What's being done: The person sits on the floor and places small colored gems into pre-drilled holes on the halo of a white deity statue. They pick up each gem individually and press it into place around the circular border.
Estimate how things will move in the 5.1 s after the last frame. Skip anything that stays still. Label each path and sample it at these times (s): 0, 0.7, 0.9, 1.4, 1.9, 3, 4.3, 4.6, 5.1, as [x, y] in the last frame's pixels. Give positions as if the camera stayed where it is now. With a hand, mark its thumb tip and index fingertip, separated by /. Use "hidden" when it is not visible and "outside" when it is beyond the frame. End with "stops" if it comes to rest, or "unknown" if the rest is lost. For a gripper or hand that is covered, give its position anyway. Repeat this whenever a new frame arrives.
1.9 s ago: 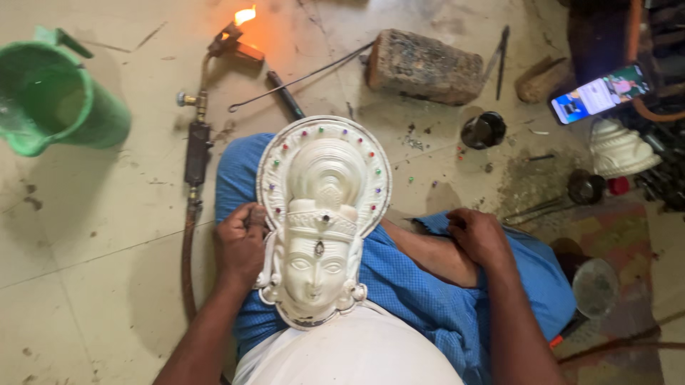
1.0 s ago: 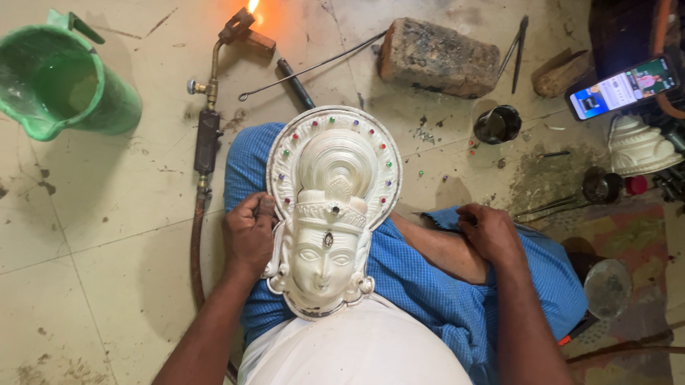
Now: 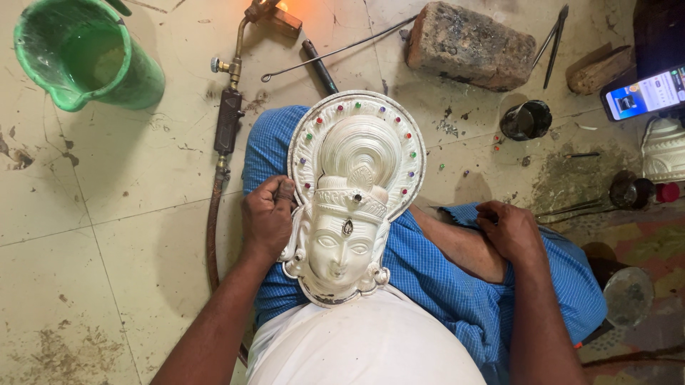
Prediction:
right hand: [479, 219]/[481, 206] [473, 222]/[477, 211] [468, 219]/[470, 213] [444, 228]/[443, 215] [465, 221]/[475, 234] [432, 259]/[440, 250] [361, 111]/[352, 103] [360, 110]/[351, 97] [419, 78]/[415, 66]

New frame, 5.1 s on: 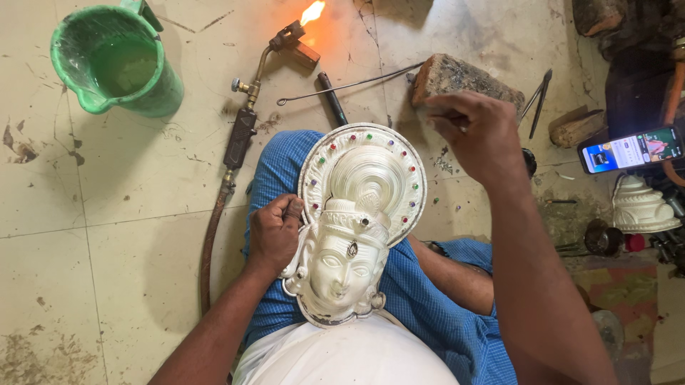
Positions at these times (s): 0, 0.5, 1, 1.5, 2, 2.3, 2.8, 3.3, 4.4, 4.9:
left hand: [302, 199]/[305, 206] [303, 198]/[305, 206] [303, 198]/[307, 209] [304, 197]/[308, 206] [305, 198]/[310, 206] [305, 195]/[310, 212] [274, 196]/[319, 203] [278, 195]/[318, 204] stops
right hand: [431, 118]/[428, 107] [452, 178]/[456, 165] [455, 211]/[457, 201] [447, 212]/[450, 205] stops

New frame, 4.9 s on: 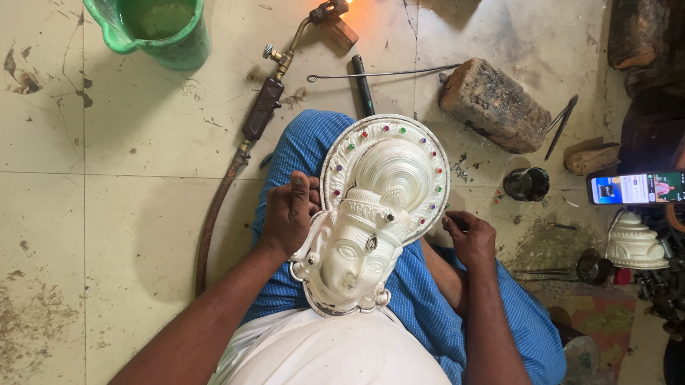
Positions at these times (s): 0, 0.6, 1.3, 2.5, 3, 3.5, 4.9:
left hand: [298, 175]/[326, 190] [297, 176]/[323, 190] [296, 177]/[325, 193] [300, 177]/[324, 193] [303, 173]/[324, 201] [307, 175]/[327, 194] [308, 176]/[308, 209]
right hand: [445, 220]/[449, 214] [444, 221]/[449, 214] [445, 220]/[449, 214] [445, 220]/[449, 214] [473, 207]/[476, 200] [458, 148]/[463, 130] [359, 155]/[351, 141]

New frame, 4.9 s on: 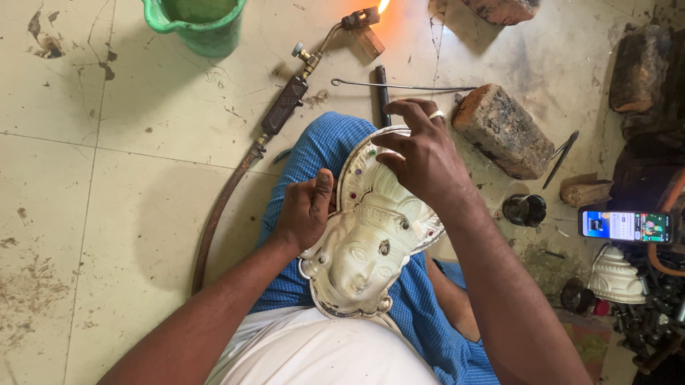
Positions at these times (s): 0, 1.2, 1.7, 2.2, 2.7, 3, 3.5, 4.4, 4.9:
right hand: [378, 161]/[373, 145] [371, 164]/[366, 156] [370, 165]/[366, 154] [379, 153]/[375, 139] [387, 151]/[386, 137] [389, 149]/[386, 138] [383, 154]/[378, 142] [416, 131]/[416, 115] [411, 143]/[411, 132]

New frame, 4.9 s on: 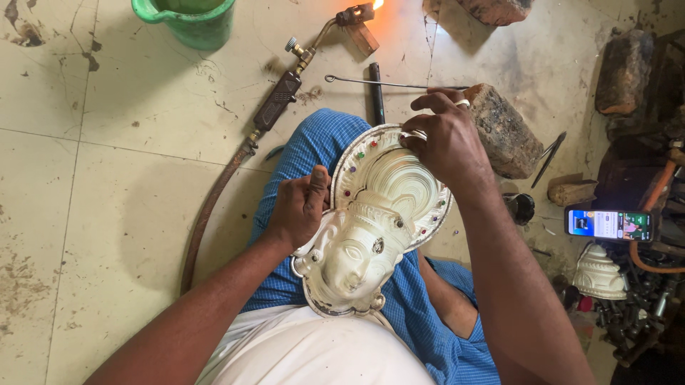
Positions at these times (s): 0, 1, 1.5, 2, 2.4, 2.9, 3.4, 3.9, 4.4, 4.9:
small purple gem: [402, 137] [388, 138] stops
left hand: [321, 169]/[321, 203] [322, 170]/[310, 206] [321, 170]/[310, 206] [317, 167]/[328, 189] [315, 167]/[327, 187] [314, 167]/[327, 188] [314, 167]/[328, 192] stops
right hand: [406, 141]/[405, 130] [393, 143]/[386, 134] [389, 143]/[387, 131] [465, 145]/[469, 132] [472, 191]/[479, 182] [429, 146]/[431, 135] [410, 147]/[409, 134] [401, 141]/[401, 130] [396, 142]/[395, 131] [394, 141]/[394, 131]

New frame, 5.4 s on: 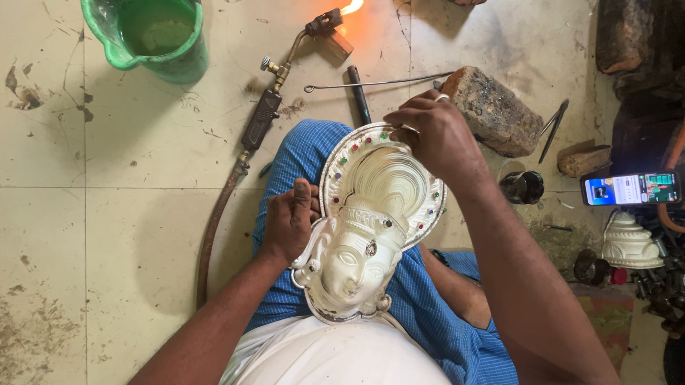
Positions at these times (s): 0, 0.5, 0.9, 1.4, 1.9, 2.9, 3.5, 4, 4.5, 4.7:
right hand: [390, 136]/[388, 122] [436, 131]/[433, 122] [459, 153]/[460, 138] [478, 200]/[481, 190] [458, 219]/[460, 213] [449, 222]/[450, 215] [486, 167]/[492, 152] [418, 151]/[420, 126] [415, 153]/[414, 130] [457, 141]/[460, 122]

